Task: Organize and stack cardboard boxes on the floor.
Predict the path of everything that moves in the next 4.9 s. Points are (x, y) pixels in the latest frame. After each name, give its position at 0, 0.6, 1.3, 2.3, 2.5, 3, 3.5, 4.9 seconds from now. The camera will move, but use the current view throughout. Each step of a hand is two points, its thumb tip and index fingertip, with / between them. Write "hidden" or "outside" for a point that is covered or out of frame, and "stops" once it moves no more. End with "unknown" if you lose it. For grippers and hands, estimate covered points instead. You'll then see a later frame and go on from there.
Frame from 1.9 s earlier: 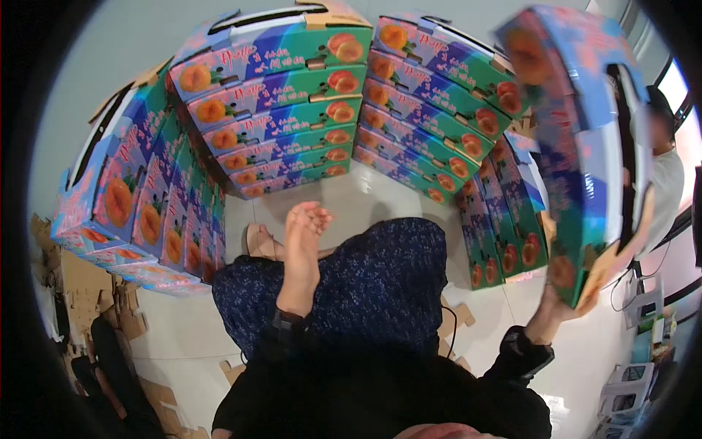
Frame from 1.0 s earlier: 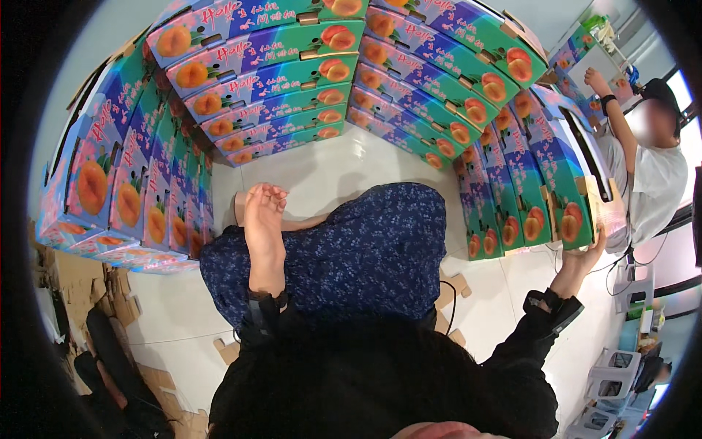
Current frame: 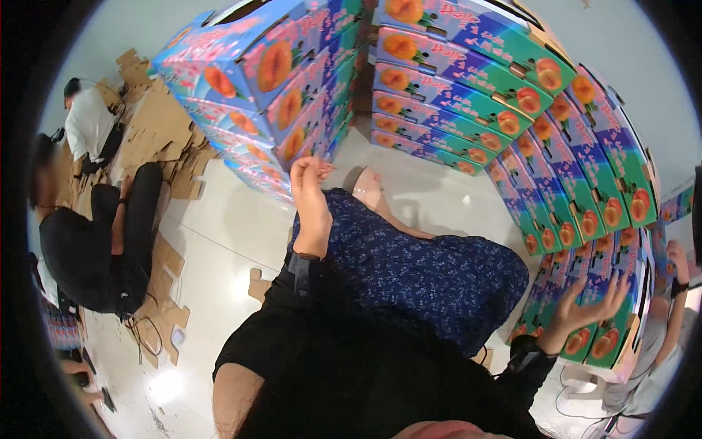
left hand: (312, 161)/(316, 161) (250, 189)/(248, 187) (270, 116)/(201, 96) (298, 74)/(246, 44) (299, 65)/(246, 38) (306, 69)/(250, 34) (289, 74)/(255, 37) (280, 94)/(262, 52)
right hand: (594, 273)/(619, 272) (441, 213)/(442, 193) (436, 218)/(438, 209) (431, 218)/(434, 209) (431, 217)/(433, 209) (433, 222)/(434, 214) (435, 224)/(436, 217) (277, 102)/(312, 48)

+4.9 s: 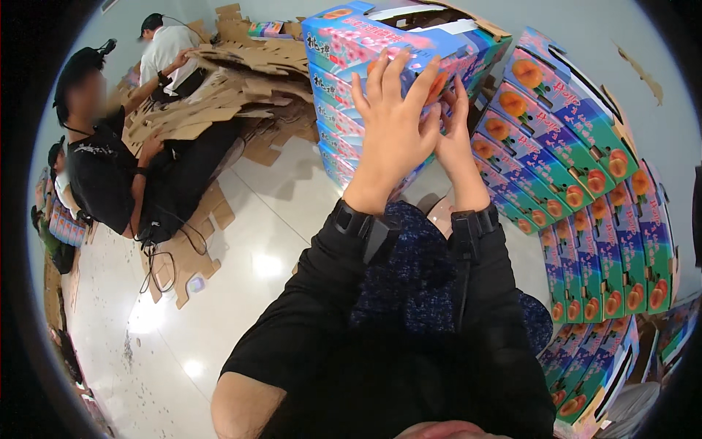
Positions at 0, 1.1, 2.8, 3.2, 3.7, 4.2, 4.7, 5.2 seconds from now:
peach-print cardboard box: (406, 49) (420, 112) (446, 131) (514, 178) (586, 281) (589, 333) (552, 380) (591, 392)
left hand: (433, 110)/(436, 70) (270, 169)/(294, 141) (383, 243)/(350, 146) (442, 260)/(428, 164) (485, 302)/(512, 244) (486, 320)/(542, 265) (478, 343)/(489, 331) (546, 345)/(576, 306)
right hand: (418, 113)/(455, 80) (483, 226)/(516, 158) (508, 208)/(509, 171) (565, 269)/(575, 228) (632, 368)/(639, 338) (608, 421)/(609, 413) outside outside

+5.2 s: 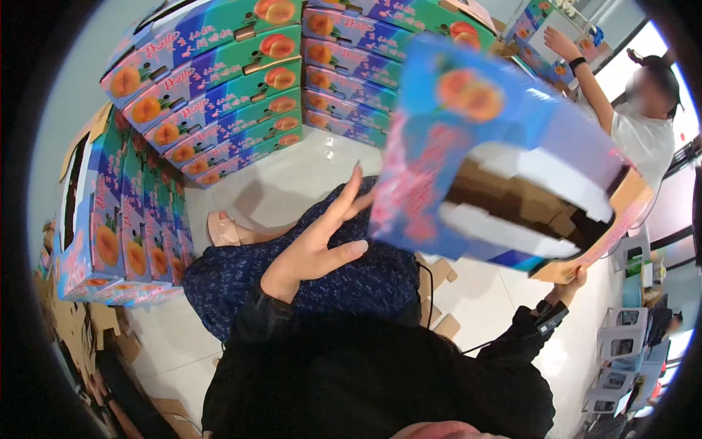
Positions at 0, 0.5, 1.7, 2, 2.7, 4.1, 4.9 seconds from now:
peach-print cardboard box: (510, 165) (573, 150) (536, 131) (528, 131) (528, 128) (528, 128) hidden
left hand: (369, 245)/(360, 170) (378, 247)/(383, 179) (358, 243)/(367, 224) (345, 241)/(354, 224) (336, 237)/(344, 223) (161, 250)/(157, 243) (85, 221)/(67, 218)
right hand: (580, 269)/(566, 259) (594, 249)/(580, 228) (578, 180)/(561, 172) (571, 174)/(555, 166) (571, 185)/(565, 192) (305, 221)/(300, 224) (306, 222)/(302, 226)

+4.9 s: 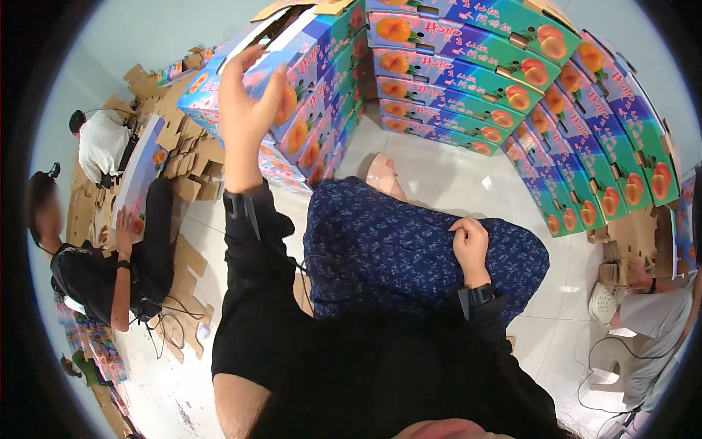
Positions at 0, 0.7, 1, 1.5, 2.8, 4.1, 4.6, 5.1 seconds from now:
stack of five peach-print boxes: (592, 148) (592, 148) (592, 148) (592, 148) (584, 149) (580, 155) (572, 164) (573, 195)
left hand: (283, 67)/(259, 49) (314, 89)/(286, 45) stops
right hand: (463, 228)/(457, 228) (460, 229)/(455, 228) (466, 228)/(460, 227) (579, 223)/(585, 229) (555, 209)/(570, 232) (546, 223)/(565, 234) (536, 237)/(556, 254) (529, 266)/(547, 281)

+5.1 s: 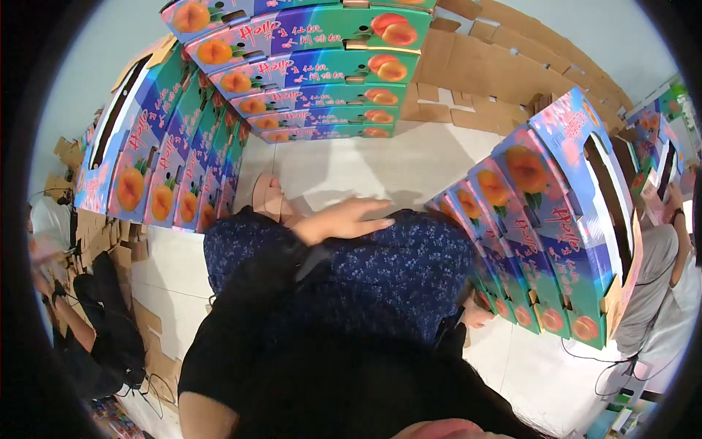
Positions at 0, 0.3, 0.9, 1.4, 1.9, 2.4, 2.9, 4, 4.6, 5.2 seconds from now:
stack of five peach-print boxes: (543, 230) (540, 230) (542, 246) (539, 233) stops
stack of six peach-print boxes: (309, 68) (309, 68) (309, 68) (309, 68) (309, 68) (315, 61) (343, 67) (449, 65) (433, 48) (433, 48)
left hand: (388, 224)/(391, 206) (439, 214)/(440, 214) (458, 213)/(467, 198) (366, 170)/(370, 168) (267, 130)/(252, 124) (280, 141)/(276, 126) (287, 148)/(287, 133) (371, 141)/(370, 116) (360, 125)/(349, 106) (168, 259)/(179, 240)
right hand: (475, 290)/(495, 312) (473, 293)/(491, 315) (479, 305)/(483, 320) (484, 307)/(483, 307) (392, 147)/(405, 137) (390, 131)/(398, 116) (422, 135)/(424, 127) (500, 158)/(505, 155) (490, 158)/(494, 158) (340, 145)/(346, 140)

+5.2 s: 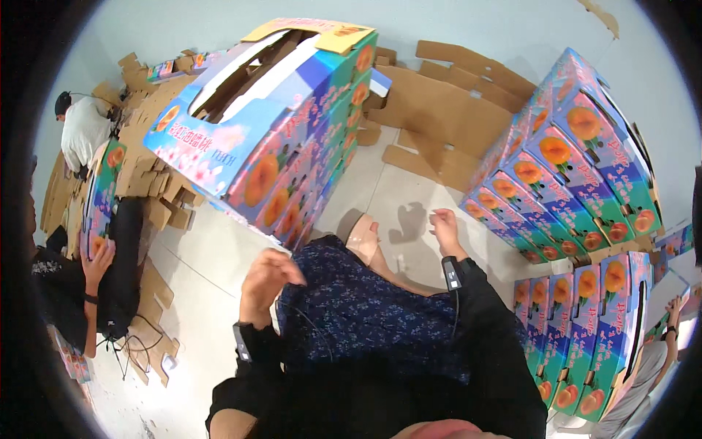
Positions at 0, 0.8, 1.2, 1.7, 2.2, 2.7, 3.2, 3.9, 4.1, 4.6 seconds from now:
stack of peach-print boxes: (283, 134) (269, 142) (279, 156) (313, 158) (306, 156) (317, 168) (354, 146) (417, 133) (423, 129) (426, 127)
left hand: (262, 276)/(284, 261) (289, 262)/(286, 253) (282, 279)/(276, 267) (282, 275)/(282, 262) (258, 247)/(257, 239) (256, 241)/(256, 235) (259, 217)/(261, 210) (304, 156)/(308, 151) (310, 146)/(315, 141) (315, 154)/(325, 151)
right hand: (435, 214)/(440, 211) (352, 153)/(353, 141) (374, 173)/(369, 170) (406, 186)/(402, 186) (400, 169)/(396, 168) (406, 193)/(403, 189) (440, 183)/(439, 179) (469, 202)/(468, 198) (477, 197)/(471, 196) (463, 203)/(461, 199)

